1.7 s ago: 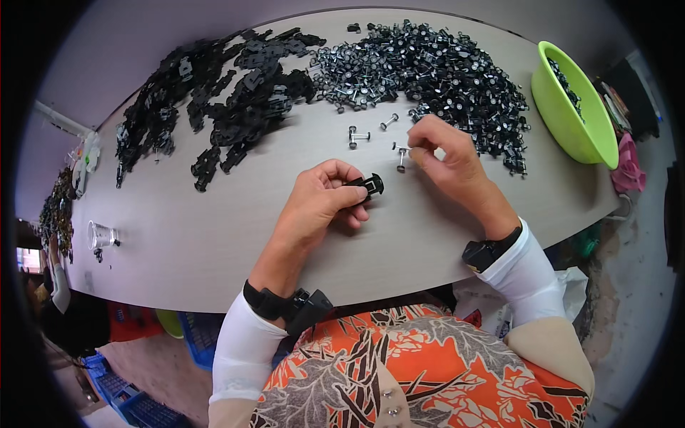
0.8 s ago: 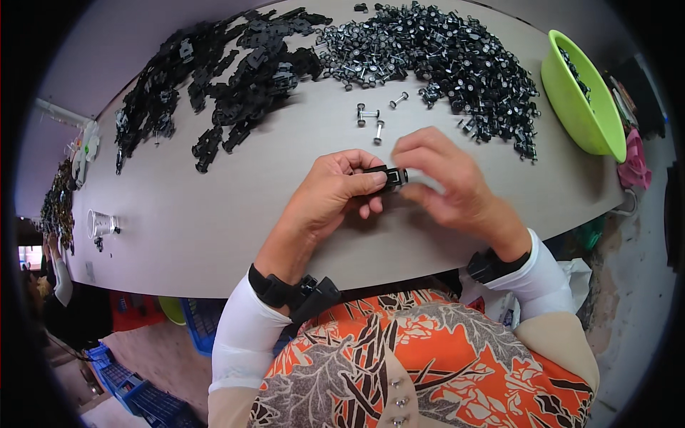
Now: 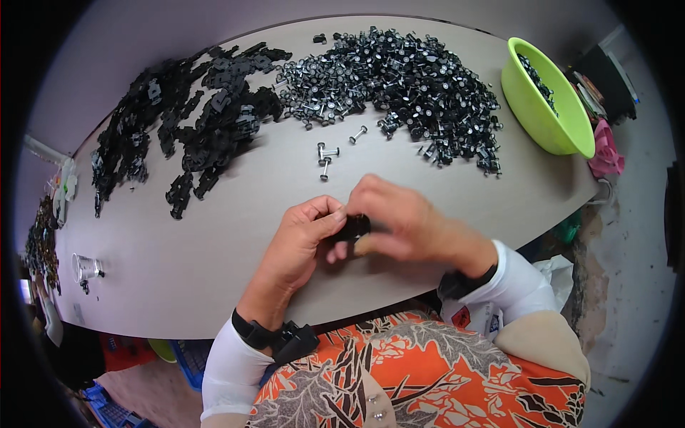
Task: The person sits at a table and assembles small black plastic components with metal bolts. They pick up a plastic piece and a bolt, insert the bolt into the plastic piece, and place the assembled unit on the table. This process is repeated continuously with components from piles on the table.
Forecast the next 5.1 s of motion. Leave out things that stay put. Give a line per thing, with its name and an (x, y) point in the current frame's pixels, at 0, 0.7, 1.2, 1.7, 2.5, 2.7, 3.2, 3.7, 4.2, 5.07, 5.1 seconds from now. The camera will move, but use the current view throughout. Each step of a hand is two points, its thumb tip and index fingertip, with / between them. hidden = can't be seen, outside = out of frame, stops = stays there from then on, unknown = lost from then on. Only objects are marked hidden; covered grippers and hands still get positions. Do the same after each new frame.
black toy car chassis: (351, 228) (335, 207) (334, 215) (337, 231) hidden hidden hidden hidden hidden hidden hidden
black toy car chassis: hidden hidden hidden hidden hidden hidden (230, 197) (301, 206) (343, 200) (354, 217) (354, 216)
black toy car chassis: hidden hidden hidden hidden hidden hidden (253, 178) (283, 178) stops
metal axle with wheels: (358, 135) (358, 135) (358, 135) (358, 135) (368, 138) (369, 142) (371, 153) (354, 196) (359, 202) (366, 217) (366, 217)
black wheeled gearbox: hidden (377, 174) (339, 210) (342, 229) hidden hidden hidden hidden hidden hidden hidden
left hand: (342, 210)/(345, 217) (314, 179)/(335, 193) (320, 190)/(342, 203) (326, 213)/(342, 223) (220, 361)/(220, 370) (171, 300)/(173, 307) (221, 203)/(217, 192) (307, 191)/(305, 181) (345, 203)/(347, 185) (349, 206)/(353, 209) (348, 207)/(353, 208)
right hand: (364, 235)/(360, 216) (387, 178)/(380, 172) (356, 215)/(345, 213) (354, 229)/(335, 223) (364, 141)/(364, 137) (372, 144)/(371, 140) (374, 159)/(370, 149) (362, 207)/(352, 191) (364, 208)/(353, 191) (408, 193)/(399, 179) (421, 182)/(411, 168)

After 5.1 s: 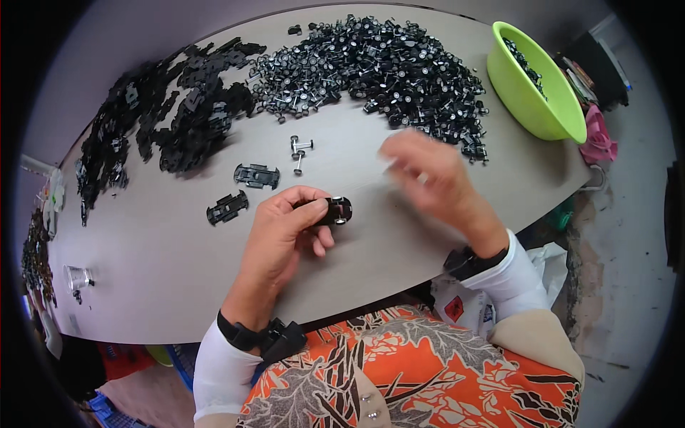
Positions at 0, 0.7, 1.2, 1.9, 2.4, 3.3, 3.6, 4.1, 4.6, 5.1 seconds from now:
black toy car chassis: (331, 211) (334, 204) (337, 207) (336, 226) (339, 236) (222, 367) hidden hidden hidden hidden
black toy car chassis: (257, 175) (257, 175) (257, 175) (257, 175) (257, 175) (257, 175) (257, 175) (268, 166) (303, 185) (323, 205)
metal axle with wheels: (299, 164) (299, 164) (299, 164) (299, 164) (299, 164) (299, 164) (299, 164) (357, 158) (365, 163) (337, 207)
black wheeled gearbox: hidden (385, 204) (372, 199) (342, 221) hidden hidden hidden hidden hidden hidden
left hand: (323, 201)/(329, 202) (324, 197)/(331, 189) (322, 191)/(338, 193) (326, 207)/(336, 221) (330, 219)/(338, 234) (222, 367)/(214, 371) (192, 297)/(193, 301) (262, 170)/(263, 149) (296, 169)/(303, 169) (313, 183)/(320, 195)
right hand: (401, 172)/(389, 158) (391, 202)/(393, 207) (386, 197)/(378, 193) (362, 224)/(361, 228) (353, 243)/(356, 241) (431, 155)/(424, 146) (337, 146)/(321, 141) (368, 164)/(361, 153) (372, 171)/(361, 154) (344, 213)/(329, 192)

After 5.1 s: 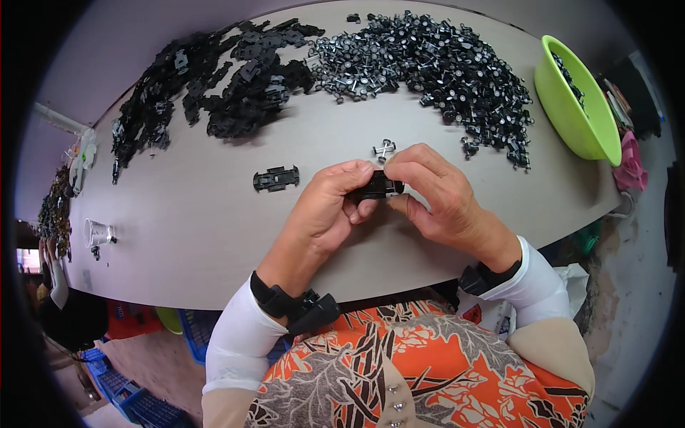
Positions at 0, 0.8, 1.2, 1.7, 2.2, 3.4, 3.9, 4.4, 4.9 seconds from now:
black toy car chassis: (377, 186) (389, 194) (386, 199) (383, 206) (283, 282) hidden hidden hidden hidden
black toy car chassis: (276, 179) (276, 179) (276, 179) (276, 179) (276, 179) (286, 179) (303, 173) (380, 185) (386, 171)
metal axle with wheels: (393, 188) (409, 197) hidden hidden hidden hidden hidden hidden hidden
metal axle with wheels: (383, 150) (383, 150) (383, 150) (383, 150) (383, 150) (377, 148) (432, 158) (438, 166) (425, 171)
black wheeled gearbox: hidden (468, 154) (393, 198) hidden hidden hidden hidden hidden hidden
left hand: (367, 164)/(372, 177) (376, 170)/(390, 180) (373, 176)/(392, 185) (379, 186)/(382, 204) (283, 280)/(262, 278) (303, 189)/(297, 186) (307, 186)/(298, 171) (378, 191)/(378, 175) (389, 177)/(383, 157)
right hand: (394, 198)/(385, 173) (478, 158)/(471, 150) (410, 205)/(400, 199) (397, 213)/(389, 205) (433, 168)/(425, 153) (382, 130)/(374, 123) (440, 168)/(433, 148) (444, 175)/(443, 158) (461, 179)/(452, 163)

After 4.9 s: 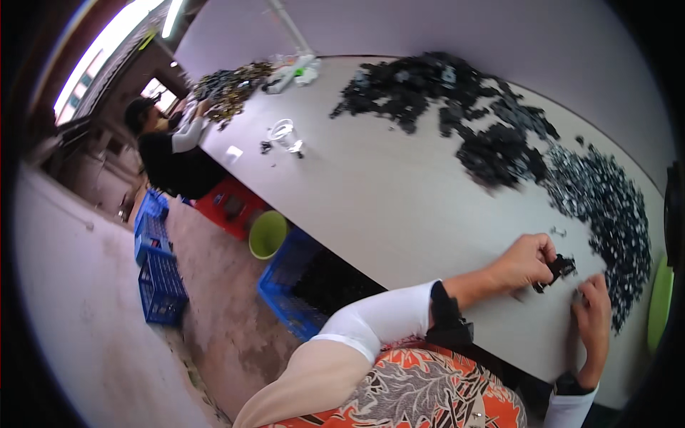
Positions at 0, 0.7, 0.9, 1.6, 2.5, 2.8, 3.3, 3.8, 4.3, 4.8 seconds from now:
black toy car chassis: (553, 271) (550, 277) (547, 285) (538, 272) (546, 256) (544, 240) (538, 271) (535, 264) (540, 277) (539, 284)
metal axle with wheels: (571, 286) (561, 284) (557, 292) (546, 277) hidden hidden hidden (547, 273) (530, 284) (511, 294)
black wheeled gearbox: (569, 262) (569, 262) (569, 262) (569, 258) (557, 257) (557, 265) (557, 279) (556, 293) (544, 278) (540, 283)
left hand: (549, 276)/(553, 260) (549, 274)/(547, 272) (546, 273)/(545, 278) (539, 261)/(541, 263) (552, 263)/(550, 264) (548, 250)/(547, 250) (547, 274)/(548, 269) (537, 264)/(539, 254) (539, 259)/(542, 274) (537, 272)/(529, 284)
right hand: (579, 308)/(582, 293) (551, 297)/(566, 271) (545, 299)/(558, 274) (564, 256)/(568, 248) (562, 264)/(565, 262) (572, 266)/(573, 267) (551, 275)/(553, 271) (557, 303)/(564, 289) (548, 291)/(547, 283) (536, 294)/(542, 293)

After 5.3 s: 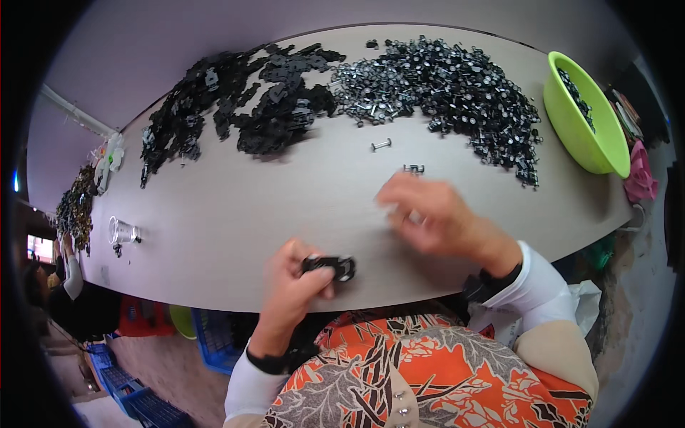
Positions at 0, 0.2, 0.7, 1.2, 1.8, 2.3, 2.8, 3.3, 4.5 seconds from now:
black toy car chassis: (329, 267) (257, 330) hidden hidden hidden hidden hidden hidden hidden
black toy car chassis: hidden hidden hidden hidden hidden hidden (380, 198) hidden (395, 239)
bunch of black plastic chassis: (275, 124) (275, 124) (275, 124) (281, 148) (297, 164) (257, 182) (279, 185) stops
metal axle with wheels: (347, 269) (272, 328) hidden hidden hidden hidden hidden hidden hidden
metal axle with wheels: (381, 144) (380, 146) hidden hidden hidden hidden (404, 205) hidden (408, 246)
left hand: (329, 267)/(309, 268) (260, 332)/(241, 333) (243, 235)/(232, 221) (322, 159)/(294, 126) (274, 164)/(277, 161) (289, 161)/(286, 149) (361, 179)/(361, 174) (405, 199)/(417, 193) (393, 217)/(395, 226)
right hand: (400, 215)/(384, 205) (401, 151)/(394, 142) (388, 166)/(390, 165) (400, 164)/(396, 163) (396, 186)/(392, 184) (392, 199)/(394, 191) (407, 214)/(406, 197) (418, 226)/(414, 217) (410, 253)/(412, 239)

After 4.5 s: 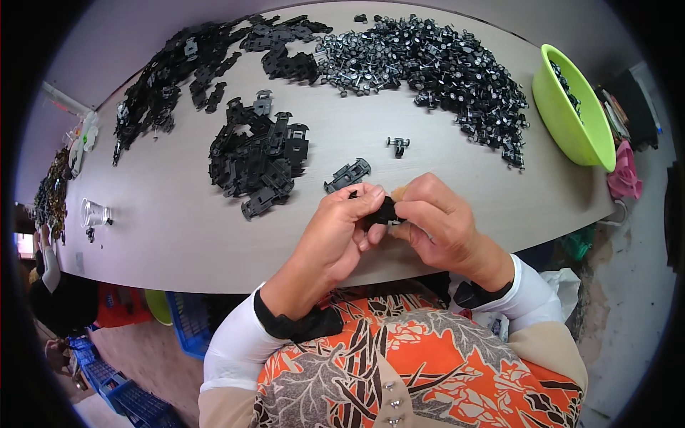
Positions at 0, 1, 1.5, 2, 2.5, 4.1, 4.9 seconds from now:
black toy car chassis: (380, 212) (369, 181) (379, 198) (321, 264) hidden hidden hidden
black toy car chassis: (348, 175) (348, 175) (348, 175) (348, 175) (348, 175) (353, 152) (377, 176)
black wheeled gearbox: (398, 146) (381, 183) (381, 197) hidden hidden hidden hidden
metal axle with wheels: hidden hidden hidden hidden hidden (394, 155) (389, 181)
left hand: (378, 188)/(380, 199) (352, 157)/(377, 173) (369, 186)/(374, 200) (332, 267)/(310, 266) (222, 334)/(215, 335) (356, 150)/(353, 149) (372, 160)/(376, 171)
right hand: (394, 227)/(399, 212) (400, 183)/(394, 177) (396, 206)/(394, 204) (355, 279)/(340, 269) (437, 112)/(430, 99) (417, 166)/(406, 152) (392, 196)/(387, 171)

